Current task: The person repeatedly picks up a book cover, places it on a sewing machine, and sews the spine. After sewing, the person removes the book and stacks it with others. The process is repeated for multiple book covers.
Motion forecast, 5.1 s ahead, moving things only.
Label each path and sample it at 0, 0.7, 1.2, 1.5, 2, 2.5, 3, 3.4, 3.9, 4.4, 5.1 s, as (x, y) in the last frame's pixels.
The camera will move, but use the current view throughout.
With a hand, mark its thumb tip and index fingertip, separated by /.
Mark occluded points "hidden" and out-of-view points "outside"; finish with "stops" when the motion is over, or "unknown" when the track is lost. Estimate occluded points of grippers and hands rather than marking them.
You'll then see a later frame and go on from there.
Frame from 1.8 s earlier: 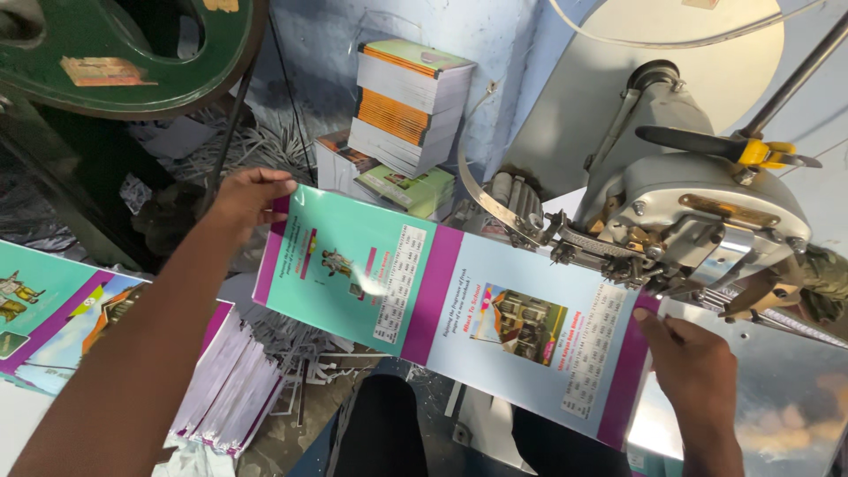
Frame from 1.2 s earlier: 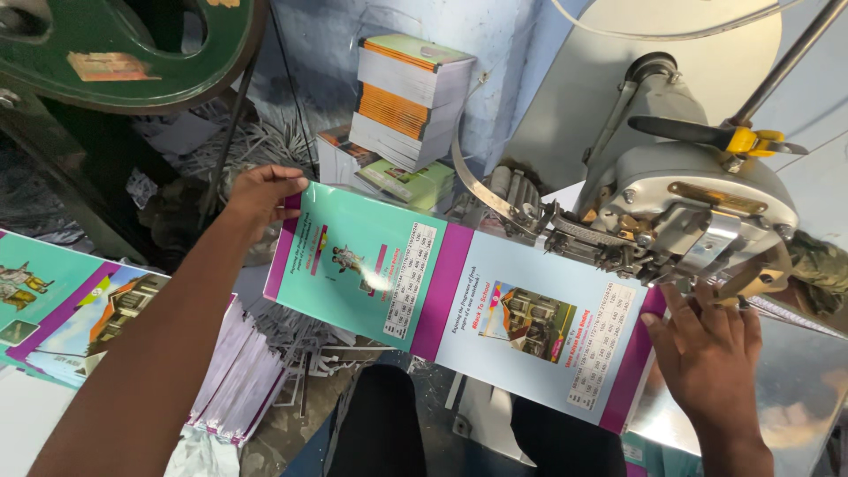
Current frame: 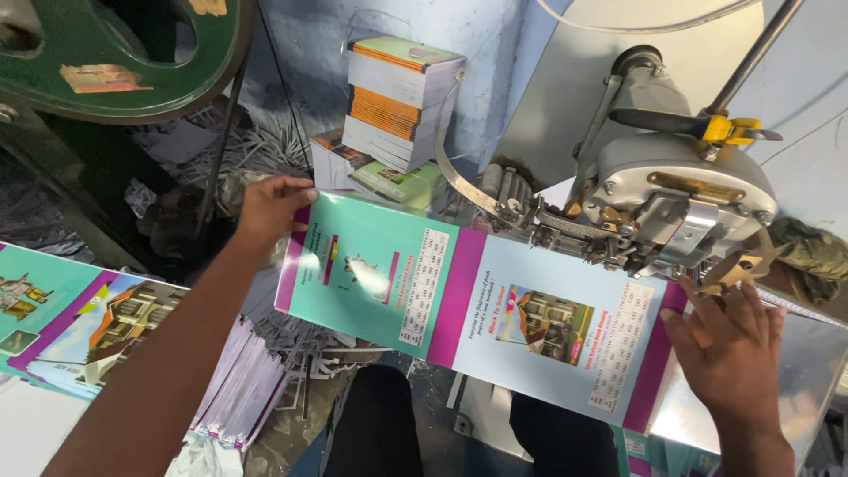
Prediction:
teal, light blue and purple uncut double notebook: (458, 298) (508, 312) (515, 314) (520, 315) (544, 322) (574, 330) (580, 331) (616, 343) (647, 350) (653, 350) (684, 359)
left hand: (312, 196)/(312, 186) (352, 213)/(352, 192) (357, 212)/(356, 192) (361, 212)/(360, 193) (383, 218)/(382, 200) (406, 224)/(407, 208) (413, 229)/(402, 212) (437, 245)/(442, 227) (461, 256)/(468, 238) (464, 255)/(474, 238) (497, 266)/(507, 250)
right hand: (667, 322)/(689, 289) (731, 342)/(735, 316) (743, 340)/(747, 329) (703, 315)/(747, 295) (643, 317)/(656, 273) (675, 324)/(691, 279) (661, 314)/(692, 275) (634, 314)/(660, 274) (665, 321)/(690, 278) (671, 322)/(697, 276) (640, 314)/(661, 273)

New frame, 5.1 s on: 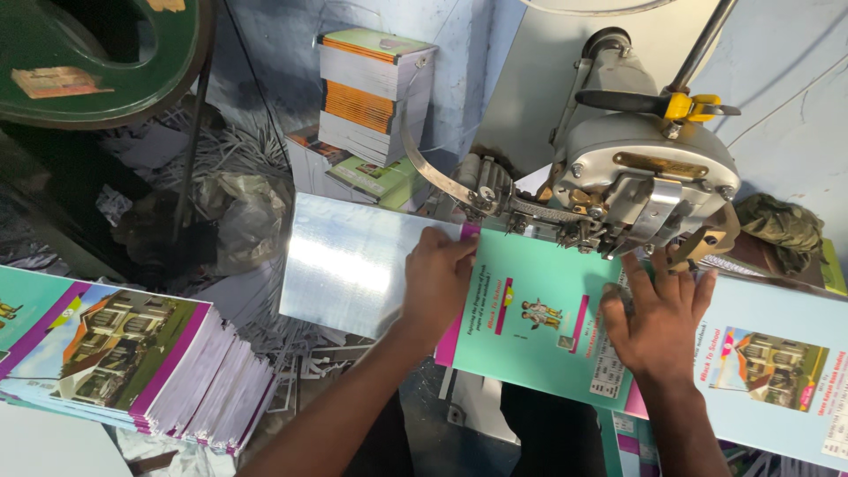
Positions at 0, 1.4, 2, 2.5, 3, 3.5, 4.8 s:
teal, light blue and purple uncut double notebook: (652, 339) (728, 350) (763, 362) (778, 363) (781, 364) (775, 368) (796, 376)
left hand: (467, 257)/(476, 240) (518, 272)/(530, 250) (545, 300)/(551, 269) (557, 307)/(562, 273) (558, 307)/(563, 275) (561, 307)/(566, 276) (570, 323)/(584, 279)
right hand: (609, 297)/(628, 255) (619, 298)/(644, 250) (637, 306)/(655, 257) (649, 308)/(675, 266) (653, 308)/(677, 270) (676, 323)/(696, 263) (831, 344)/(821, 320)

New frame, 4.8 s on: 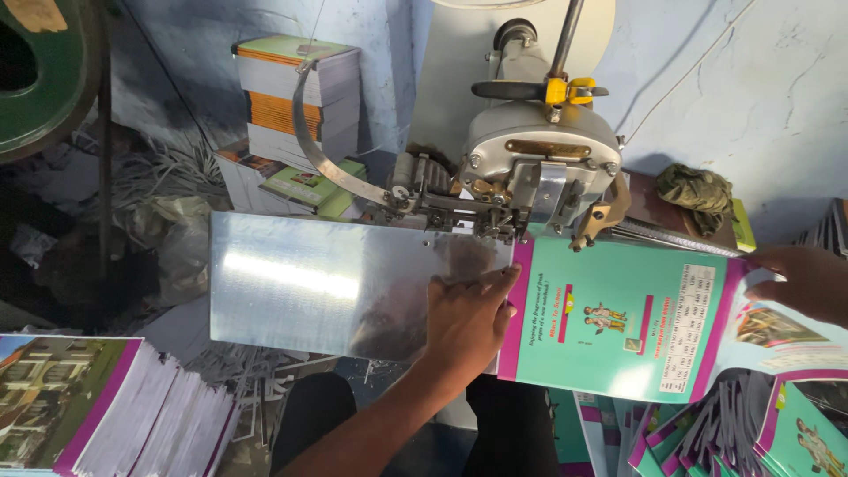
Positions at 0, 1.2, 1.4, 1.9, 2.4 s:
teal, light blue and purple uncut double notebook: (719, 329) outside outside outside outside
left hand: (511, 309)/(517, 265) (688, 330)/(702, 314) (670, 345)/(679, 322) (642, 366)/(649, 343) (683, 404)/(674, 366)
right hand: (753, 295)/(743, 274) outside outside outside/(833, 443) outside/(841, 475)

